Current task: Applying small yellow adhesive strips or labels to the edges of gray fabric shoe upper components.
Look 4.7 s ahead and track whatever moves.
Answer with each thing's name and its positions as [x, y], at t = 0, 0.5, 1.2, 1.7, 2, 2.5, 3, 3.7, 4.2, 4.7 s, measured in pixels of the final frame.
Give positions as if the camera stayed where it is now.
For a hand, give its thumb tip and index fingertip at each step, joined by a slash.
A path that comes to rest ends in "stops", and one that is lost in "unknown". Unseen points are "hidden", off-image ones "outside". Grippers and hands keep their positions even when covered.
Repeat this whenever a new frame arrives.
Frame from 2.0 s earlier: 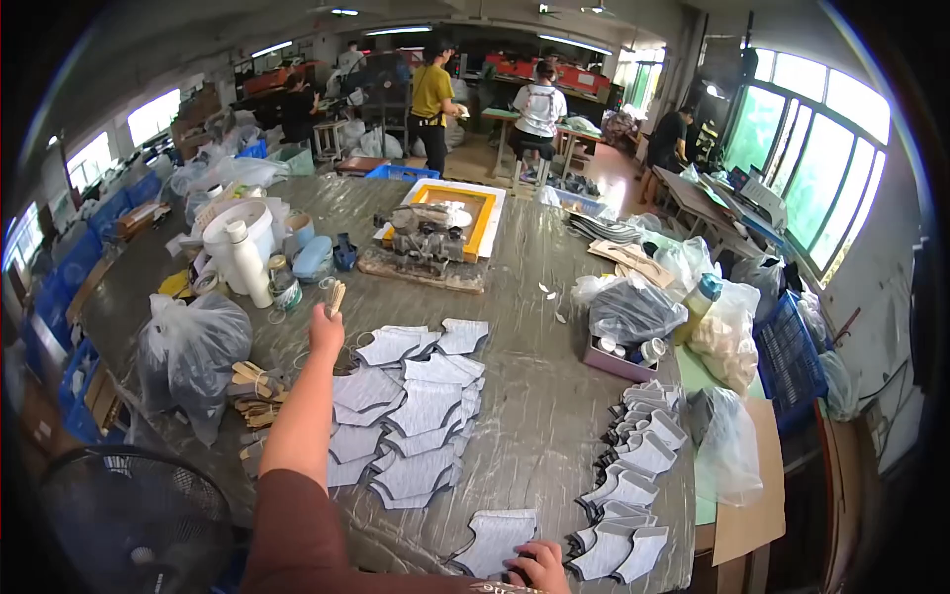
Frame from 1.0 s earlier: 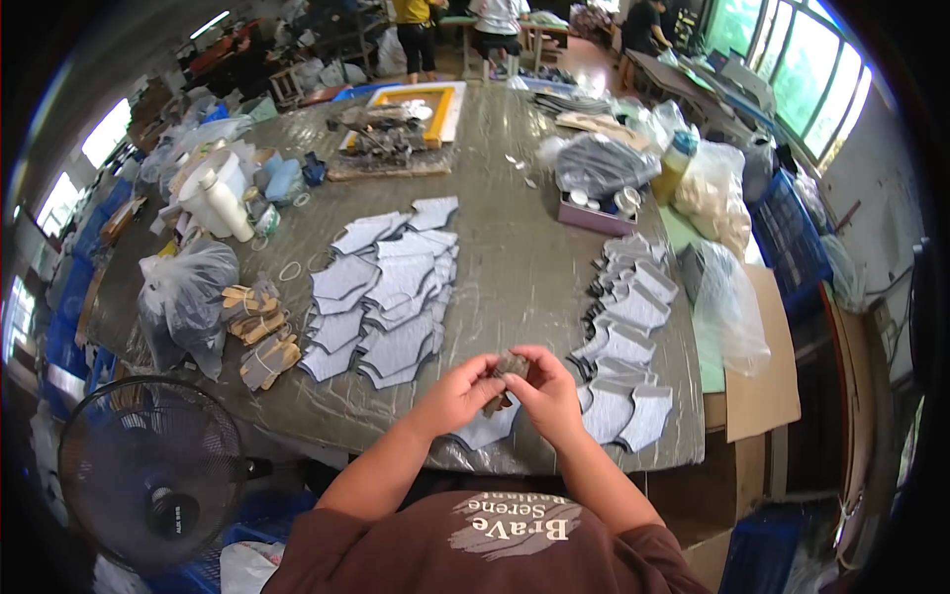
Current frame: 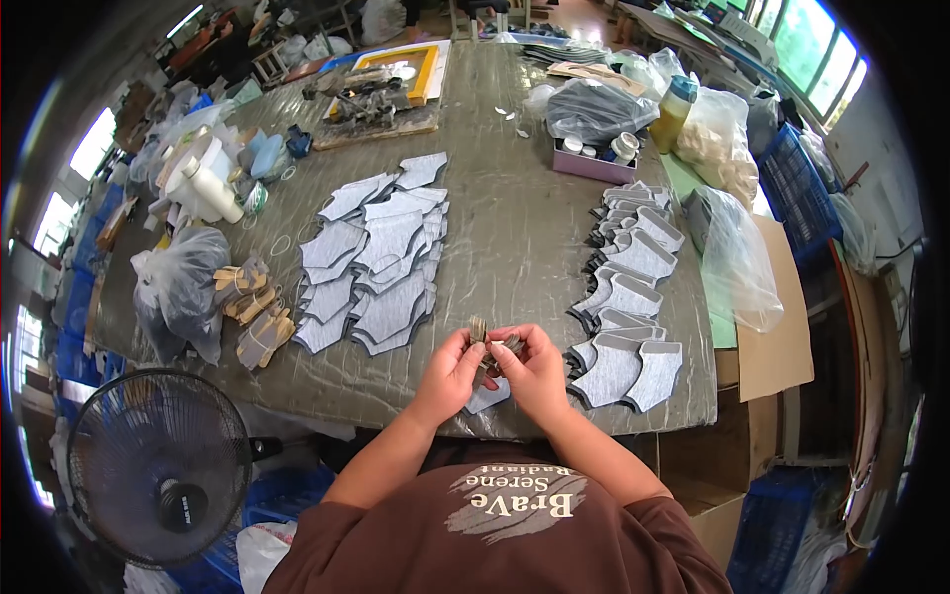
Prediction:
stack of gray and yellow adhesive strips: [493, 350] [487, 357] [481, 357] [572, 266] [503, 315] [426, 346] [484, 378] [483, 393] stops
small stack of gray adhesive strips: hidden hidden [446, 370] [411, 384] [382, 371] [339, 349] stops
gray fabric shoe piece: [487, 392] [487, 392] [487, 392] [487, 392] [487, 392] [477, 367] [496, 369] stops
left hand: [479, 345]/[493, 341] [471, 364]/[469, 357] [444, 364]/[462, 369] [410, 385]/[420, 384] [343, 355]/[325, 344] [409, 325]/[426, 308] [486, 393]/[496, 354] [491, 411]/[509, 378] [491, 405]/[504, 367] [489, 401]/[506, 375]
right hand: [492, 349]/[497, 340] [497, 339]/[503, 339] [481, 365]/[478, 345] [587, 270]/[589, 264] [524, 317]/[521, 317] [474, 382]/[484, 346] [501, 383]/[501, 377] [499, 395]/[498, 395] [499, 394]/[499, 396] [502, 387]/[503, 394]

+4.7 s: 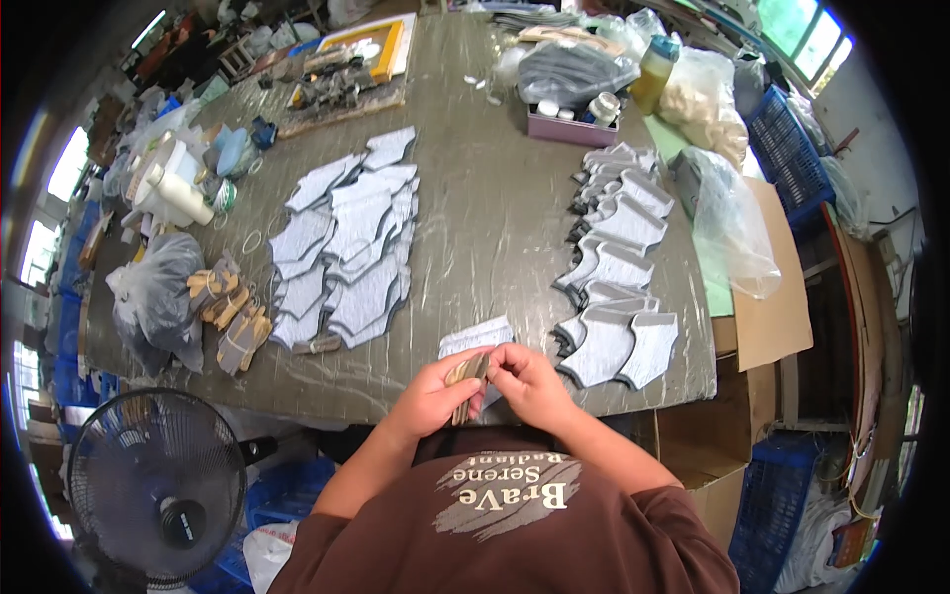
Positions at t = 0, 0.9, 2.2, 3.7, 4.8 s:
stack of gray and yellow adhesive strips: [466, 374] [374, 353] hidden [410, 345] [416, 356]
gray fabric shoe piece: [477, 349] [475, 368] [473, 373] [467, 344] [628, 254]
pile of gray shoe pieces with strips: [615, 255] [615, 255] [615, 255] [615, 255] [619, 210]
gray adhesive strip: hidden [427, 333] [476, 344] hidden hidden
left hand: [475, 387]/[491, 358] [399, 345]/[394, 344] [447, 352]/[440, 353] [435, 348]/[434, 344] [430, 364]/[433, 332]
right hand: [488, 371]/[490, 378] [510, 364]/[513, 352] [500, 384]/[500, 372] [466, 365]/[464, 351] [595, 242]/[608, 211]

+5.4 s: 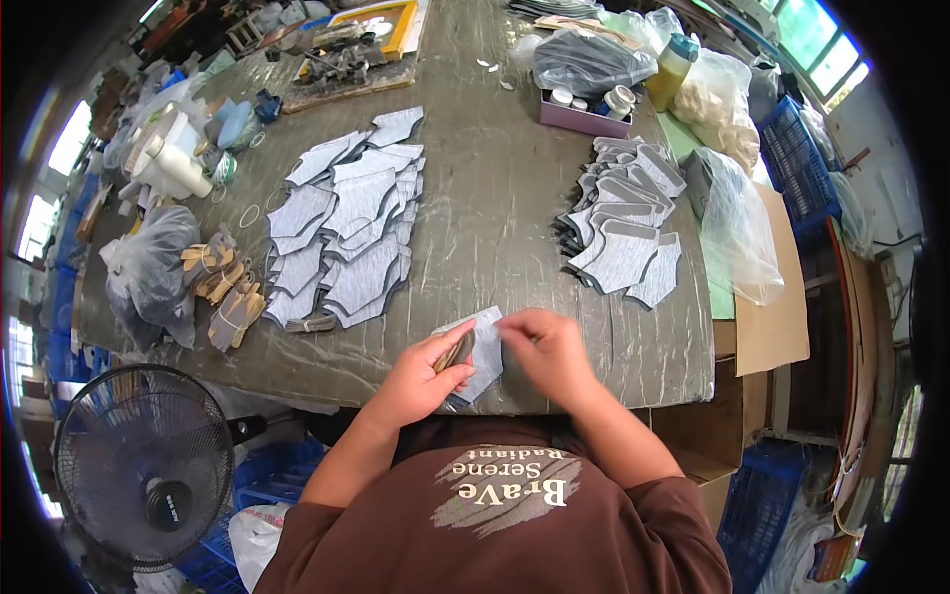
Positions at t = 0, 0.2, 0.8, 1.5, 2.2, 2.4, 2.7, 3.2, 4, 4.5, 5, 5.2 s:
stack of gray and yellow adhesive strips: [456, 352] [465, 354] [458, 365] [398, 332] [419, 325] [422, 328] [431, 329] [435, 338] [451, 352] [463, 363] [465, 351] [461, 354]
gray fabric shoe piece: [478, 353] [478, 353] [478, 353] [478, 353] [468, 346] [466, 351] [466, 355] [465, 333] [609, 261] stops
gray adhesive strip: hidden hidden hidden [453, 327] [466, 326] [466, 328] [467, 327] [520, 293] [615, 231] [622, 234] stops
left hand: [466, 373]/[472, 326] [471, 373]/[481, 325] [472, 382]/[485, 345] [420, 337]/[417, 338] [440, 334]/[434, 337] [439, 335]/[431, 338] [439, 336]/[427, 325] [451, 356]/[440, 329] [453, 359]/[431, 328] [501, 394]/[468, 309] [497, 397]/[481, 325] [473, 372]/[487, 326]
right hand: [505, 335]/[503, 327] [485, 355]/[483, 350] [479, 356]/[479, 362] [546, 309]/[549, 317] [498, 357]/[501, 350] [506, 361]/[502, 349] [497, 355]/[498, 342] [482, 343]/[482, 331] [626, 246]/[629, 234] [473, 353]/[477, 352] [475, 355]/[477, 359] [475, 356]/[477, 364]

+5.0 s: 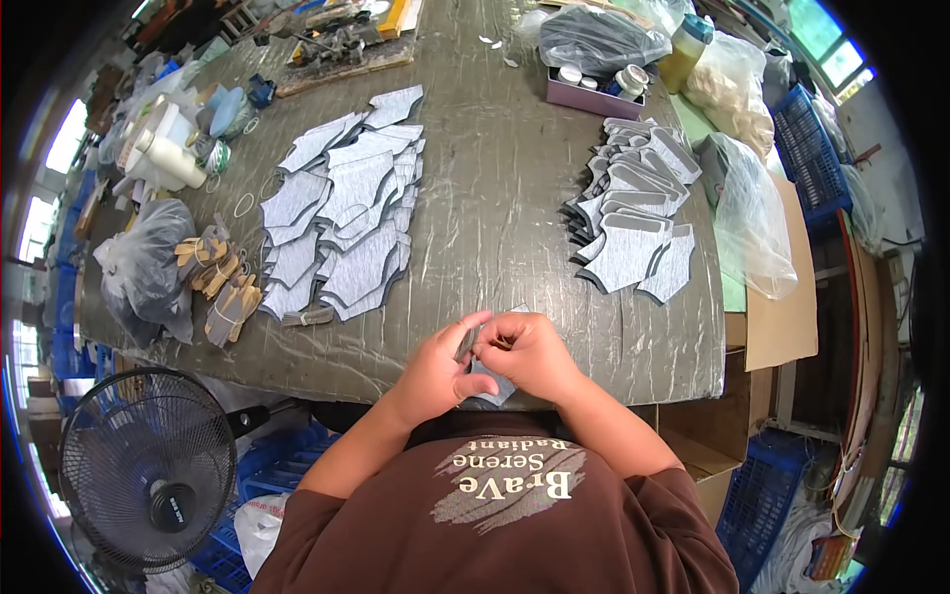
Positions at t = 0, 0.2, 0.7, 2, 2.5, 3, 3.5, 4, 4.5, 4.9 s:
stack of gray and yellow adhesive strips: [466, 345] [461, 349] hidden [442, 323] hidden hidden hidden hidden hidden hidden
gray fabric shoe piece: [494, 374] [494, 374] [494, 374] [496, 360] [494, 362] [639, 270] stops
gray fabric shoe piece: [393, 107] [393, 107] [393, 107] [393, 107] [393, 107] [393, 107] [393, 107] [402, 121] [451, 101] [431, 308]
stack of gray fabric shoe pieces: [361, 258] [361, 258] [361, 258] [361, 258] [361, 258] [361, 258] [361, 258] [377, 245] [454, 261] [439, 247]
gray adhesive strip: hidden hidden hidden [489, 326] [493, 322] [648, 234] stops
left hand: [499, 394]/[483, 316] [474, 369]/[488, 317] [469, 354]/[461, 345] [463, 331]/[457, 336] [465, 332]/[451, 323] [371, 259]/[362, 247] [331, 236]/[325, 235] [387, 306]/[376, 252] [445, 336]/[450, 306] [375, 270]/[351, 247]
right hand: [477, 349]/[479, 353] [476, 350]/[478, 358] [518, 328]/[515, 333] [517, 356]/[518, 345] [525, 359]/[523, 343] [694, 210]/[693, 195] [436, 140]/[441, 143] [421, 127]/[433, 98] [503, 118]/[503, 113] [467, 237]/[481, 208]

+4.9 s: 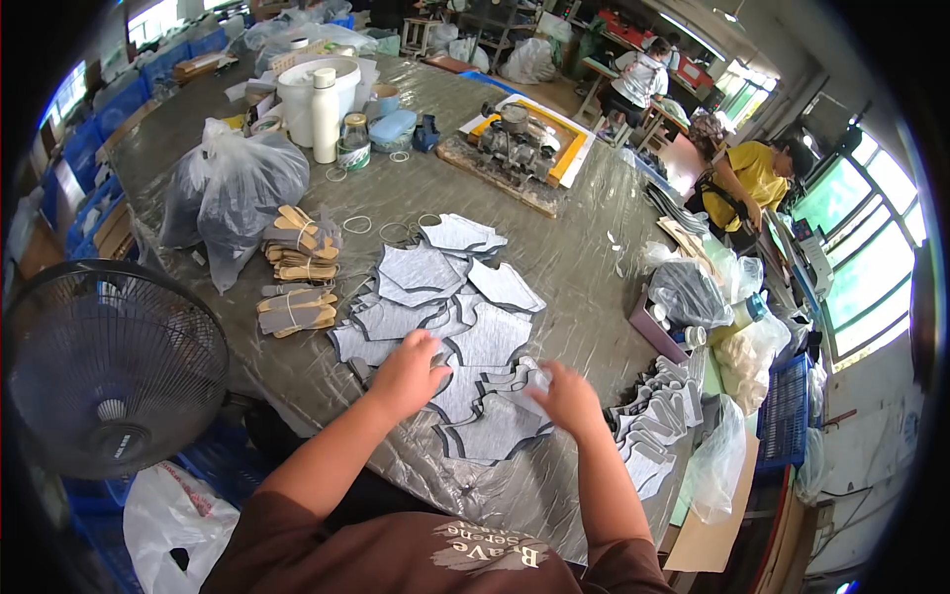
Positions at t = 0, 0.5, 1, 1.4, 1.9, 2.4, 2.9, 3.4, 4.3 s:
gray fabric shoe piece: [506, 287] [498, 291] [507, 293] [580, 268] [517, 454] [509, 492] [515, 485] [529, 509] [546, 511]
gray fabric shoe piece: hidden hidden hidden [545, 303] [537, 381] [527, 450] stops
left hand: [444, 374]/[435, 342] [462, 404]/[460, 355] [467, 408]/[472, 359] [468, 407]/[474, 362] [470, 352]/[468, 347] [471, 462]/[466, 441] [477, 484]/[474, 465] [477, 503]/[498, 481] [498, 529]/[519, 498]
right hand: [527, 393]/[545, 376] [510, 303]/[521, 304] [523, 324]/[533, 307] [606, 304]/[624, 272] [544, 470]/[561, 416] [537, 490]/[527, 453] [558, 476]/[573, 463] [525, 514]/[526, 505] [510, 516]/[504, 515]

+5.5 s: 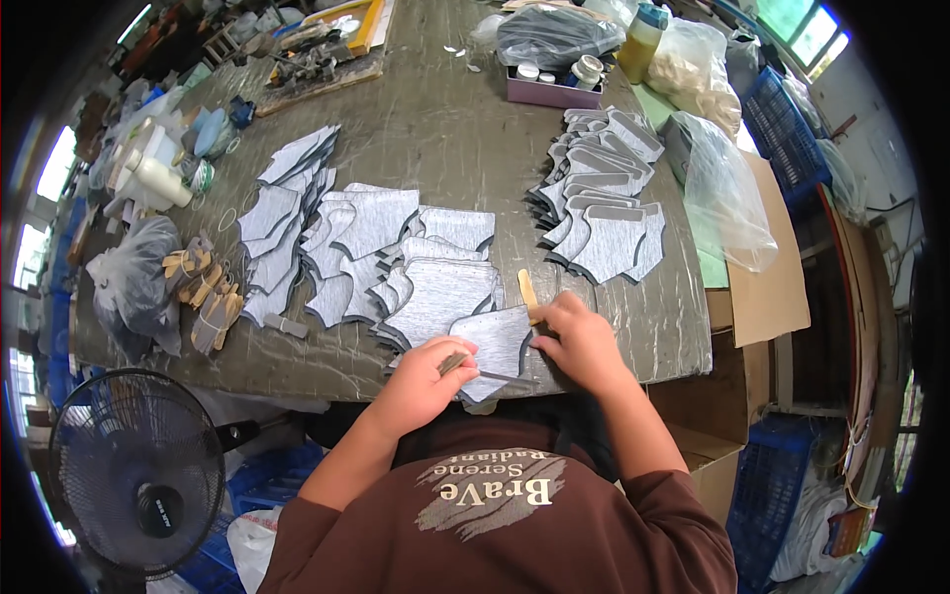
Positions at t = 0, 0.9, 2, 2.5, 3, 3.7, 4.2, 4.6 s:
stack of gray and yellow adhesive strips: [451, 362] [425, 338] [456, 341] [460, 342] [465, 353] [460, 358] [456, 362] [465, 365]
gray fabric shoe piece: [493, 345] [493, 345] [510, 379] [506, 379] [517, 379] [617, 278] stops
gray fabric shoe piece: [441, 297] [441, 297] [441, 297] [441, 297] [441, 297] [459, 327] [467, 332] [467, 332]
gray adhesive strip with yellow backing: [528, 294] [482, 317] [510, 346] [508, 344] [526, 354] [617, 246] stops
left hand: [472, 373]/[466, 370] [440, 316]/[450, 315] [476, 351]/[471, 351] [475, 347]/[473, 353] [481, 353]/[474, 350] [435, 358]/[424, 336] [459, 385]/[465, 342] [460, 383]/[469, 338]
right hand: [537, 340]/[540, 319] [714, 360]/[715, 355] [519, 398]/[521, 374] [520, 395]/[525, 374] [543, 366]/[561, 334] [476, 376]/[451, 342] [480, 364]/[480, 357] [480, 370]/[479, 365]

